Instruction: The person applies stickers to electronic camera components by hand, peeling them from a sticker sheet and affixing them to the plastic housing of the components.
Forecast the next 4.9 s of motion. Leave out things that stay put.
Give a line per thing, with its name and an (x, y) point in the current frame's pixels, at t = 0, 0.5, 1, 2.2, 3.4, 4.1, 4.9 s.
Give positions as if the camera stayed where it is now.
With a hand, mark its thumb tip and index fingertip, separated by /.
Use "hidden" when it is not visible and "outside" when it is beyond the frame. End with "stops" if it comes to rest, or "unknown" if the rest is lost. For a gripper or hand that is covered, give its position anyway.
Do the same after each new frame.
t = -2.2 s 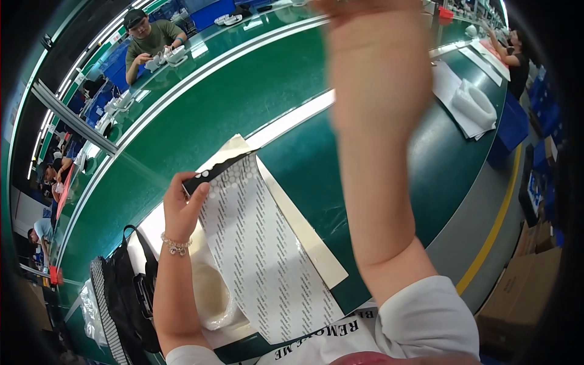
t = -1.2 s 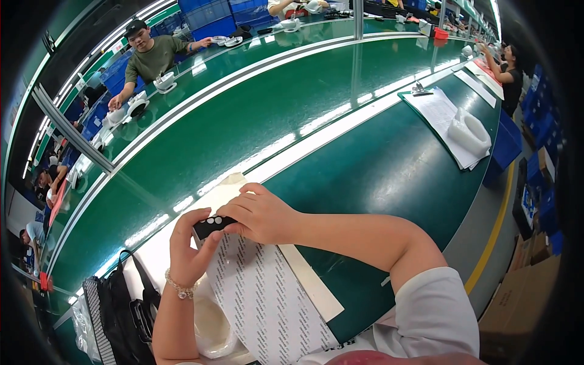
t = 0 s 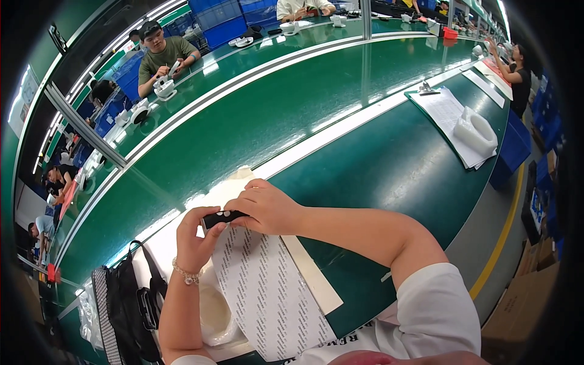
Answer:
right hand: (235, 226)/(229, 210) (239, 221)/(233, 208) (238, 221)/(232, 198) (246, 218)/(241, 181) (243, 214)/(232, 203) (243, 216)/(234, 207) (243, 216)/(235, 207)

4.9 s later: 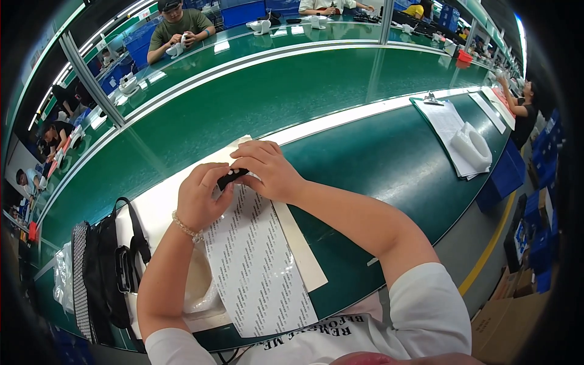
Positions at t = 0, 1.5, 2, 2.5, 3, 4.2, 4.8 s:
left hand: (229, 184)/(228, 169) (229, 185)/(228, 171) (229, 187)/(226, 171) (231, 186)/(230, 172) (226, 181)/(223, 173) (208, 181)/(209, 179) (208, 188)/(208, 180)
right hand: (242, 180)/(237, 169) (242, 181)/(236, 172) (242, 182)/(233, 169) (244, 177)/(237, 169) (242, 177)/(237, 171) (241, 190)/(231, 187) (240, 189)/(225, 183)

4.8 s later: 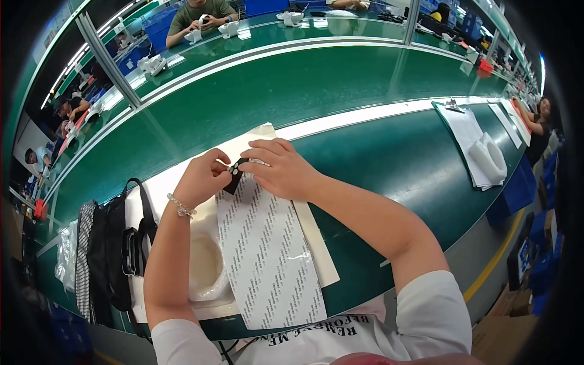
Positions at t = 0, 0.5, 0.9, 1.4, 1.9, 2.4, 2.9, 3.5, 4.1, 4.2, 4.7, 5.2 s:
left hand: (226, 173)/(226, 165) (226, 172)/(228, 168) (225, 169)/(229, 168) (228, 170)/(230, 167) (229, 172)/(233, 168) (230, 172)/(234, 170) (232, 170)/(236, 167) (239, 179)/(245, 173) (235, 178)/(241, 173) (237, 181)/(243, 176) (242, 189)/(243, 177) (242, 189)/(243, 182)

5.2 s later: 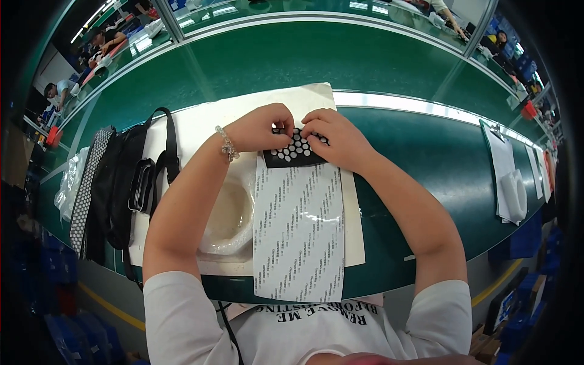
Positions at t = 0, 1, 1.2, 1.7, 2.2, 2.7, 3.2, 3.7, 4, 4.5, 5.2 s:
white printed sticker sheet with black dotted end: (299, 219) (294, 217) (295, 216) (284, 216) (294, 215) (306, 216) (312, 217) (294, 220) (298, 217) (291, 215) (293, 216)
left hand: (287, 141)/(289, 133) (285, 135)/(285, 131) (282, 137)/(279, 132) (276, 132)/(279, 127) (282, 134)/(285, 131) (292, 132)/(296, 130) (299, 135)/(302, 129) (285, 138)/(282, 132) (285, 137)/(288, 130) (281, 133)/(284, 130) (284, 130)/(285, 129)
right hand: (313, 139)/(308, 134) (308, 137)/(306, 131) (305, 137)/(305, 133) (297, 136)/(291, 130) (301, 139)/(300, 131) (316, 138)/(311, 128) (317, 136)/(313, 129) (308, 140)/(307, 132) stops

